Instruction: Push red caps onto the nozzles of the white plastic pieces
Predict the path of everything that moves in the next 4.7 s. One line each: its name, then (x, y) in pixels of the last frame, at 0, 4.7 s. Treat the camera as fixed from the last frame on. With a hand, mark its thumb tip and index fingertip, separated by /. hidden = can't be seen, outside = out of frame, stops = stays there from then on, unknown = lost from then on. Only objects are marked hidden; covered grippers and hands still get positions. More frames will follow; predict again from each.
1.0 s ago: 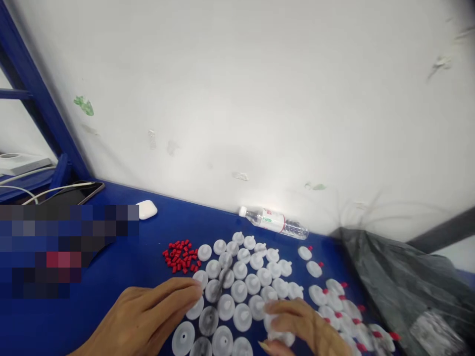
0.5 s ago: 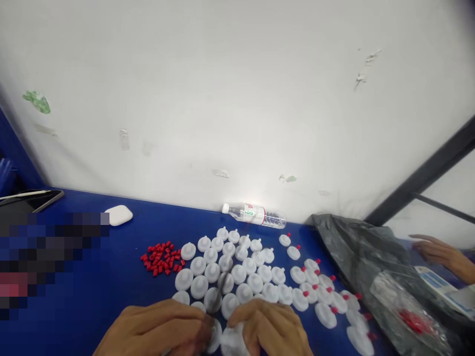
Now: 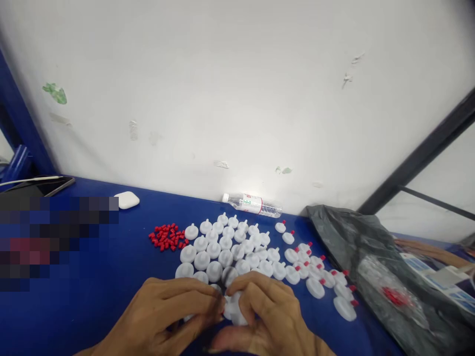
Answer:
left hand: (219, 314)/(222, 317) (164, 246)/(165, 256)
right hand: (204, 335)/(248, 327) (286, 229)/(281, 235)

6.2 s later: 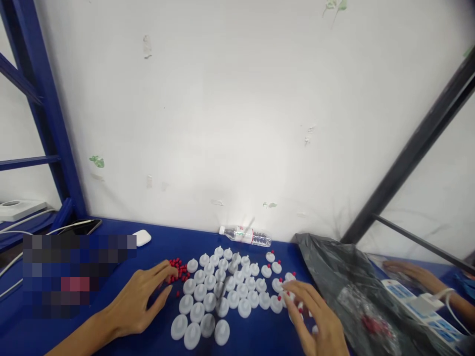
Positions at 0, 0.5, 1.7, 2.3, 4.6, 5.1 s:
white plastic nozzle piece: hidden hidden (239, 281) (217, 295) (290, 258) (282, 260)
small red cap: hidden hidden (183, 278) (206, 302) hidden hidden
left hand: (165, 282)/(176, 280) (169, 292)/(181, 285) (181, 275)/(178, 281) (206, 301)/(204, 307) (171, 261)/(179, 267) (176, 272)/(183, 280)
right hand: (289, 301)/(278, 290) (288, 319)/(280, 310) (216, 273)/(221, 264) (189, 328)/(206, 292) (287, 256)/(292, 257) (279, 248)/(283, 253)

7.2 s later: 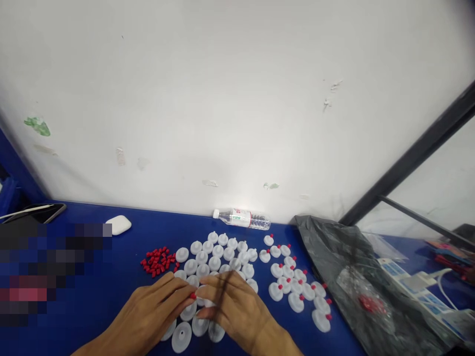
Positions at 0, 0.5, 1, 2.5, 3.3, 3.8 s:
white plastic nozzle piece: (202, 300) (198, 307) (203, 295) hidden hidden (264, 255)
white plastic nozzle piece: hidden hidden hidden hidden (241, 263) (210, 299)
small red cap: (193, 296) (195, 295) (198, 293) hidden hidden (268, 250)
right hand: (196, 307)/(183, 293) (188, 320)/(173, 308) (204, 303)/(189, 282) (256, 250)/(253, 248) (233, 261)/(232, 255) (194, 308)/(190, 288)

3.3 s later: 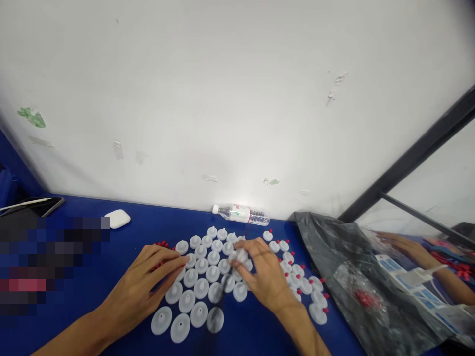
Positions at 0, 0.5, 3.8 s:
white plastic nozzle piece: (240, 257) (208, 292) hidden
left hand: (171, 263)/(187, 261) (184, 288)/(197, 293) (149, 272)/(155, 263)
right hand: (232, 255)/(231, 250) (192, 300)/(188, 281) (235, 249)/(235, 237)

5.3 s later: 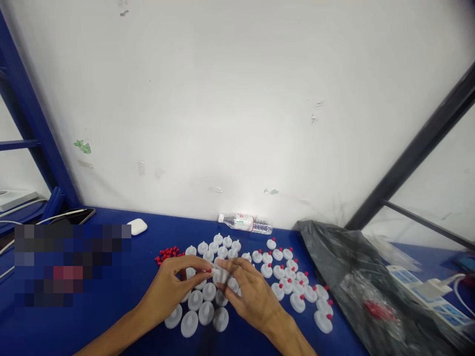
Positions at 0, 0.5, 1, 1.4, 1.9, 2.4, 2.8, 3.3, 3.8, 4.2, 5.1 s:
white plastic nozzle piece: (220, 275) (216, 283) (241, 255) (253, 240) (263, 242) hidden hidden hidden (258, 252) stops
white plastic nozzle piece: hidden hidden hidden hidden hidden hidden (251, 266) (243, 255) (224, 282) (222, 280) (218, 279)
small red cap: (209, 271) (209, 282) (238, 254) (254, 238) hidden hidden hidden hidden (260, 247) stops
small red cap: hidden hidden hidden hidden hidden hidden hidden (201, 256) (215, 285) (211, 277) (211, 274)
left hand: (212, 270)/(210, 273) (207, 279)/(215, 253) unknown
right hand: (218, 283)/(210, 259) (217, 285)/(199, 277) (203, 299)/(197, 286) (253, 241)/(250, 240) (256, 241)/(262, 239) (256, 244)/(249, 245) (249, 250)/(245, 255) (239, 254)/(234, 254) (214, 289)/(208, 265) (219, 283)/(209, 265) (225, 276)/(208, 265)

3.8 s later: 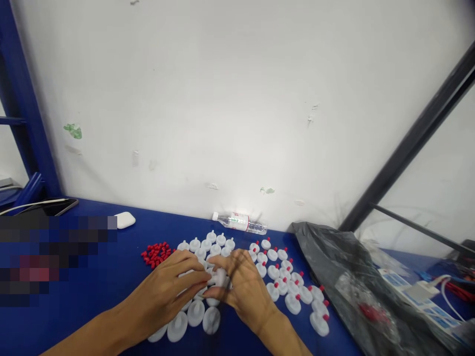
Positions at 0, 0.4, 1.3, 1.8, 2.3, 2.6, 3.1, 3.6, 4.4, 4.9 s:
white plastic nozzle piece: (217, 277) (215, 273) (211, 272) (268, 247) (272, 258) (271, 258) hidden hidden hidden hidden
white plastic nozzle piece: hidden hidden hidden (247, 285) (247, 285) (247, 285) (247, 285) (251, 273) (224, 271) (217, 282)
small red cap: (207, 282) (203, 272) (203, 268) (273, 246) hidden hidden hidden hidden hidden hidden
small red cap: hidden hidden hidden hidden hidden hidden hidden hidden (190, 253) (208, 279)
left hand: (199, 280)/(212, 282) (200, 271)/(208, 269) (182, 268)/(193, 286) (173, 245)/(175, 264) (171, 236)/(173, 247) (169, 237)/(174, 244) (170, 245)/(174, 249) (168, 245)/(172, 250) (184, 250)/(191, 252) (205, 278)/(207, 281)
right hand: (206, 285)/(201, 258) (212, 277)/(202, 257) (219, 270)/(201, 257) (264, 241)/(269, 243) (263, 254)/(270, 255) (263, 251)/(269, 253) (259, 245)/(257, 255) (251, 266)/(255, 270) (207, 279)/(225, 271) (196, 290)/(219, 288)

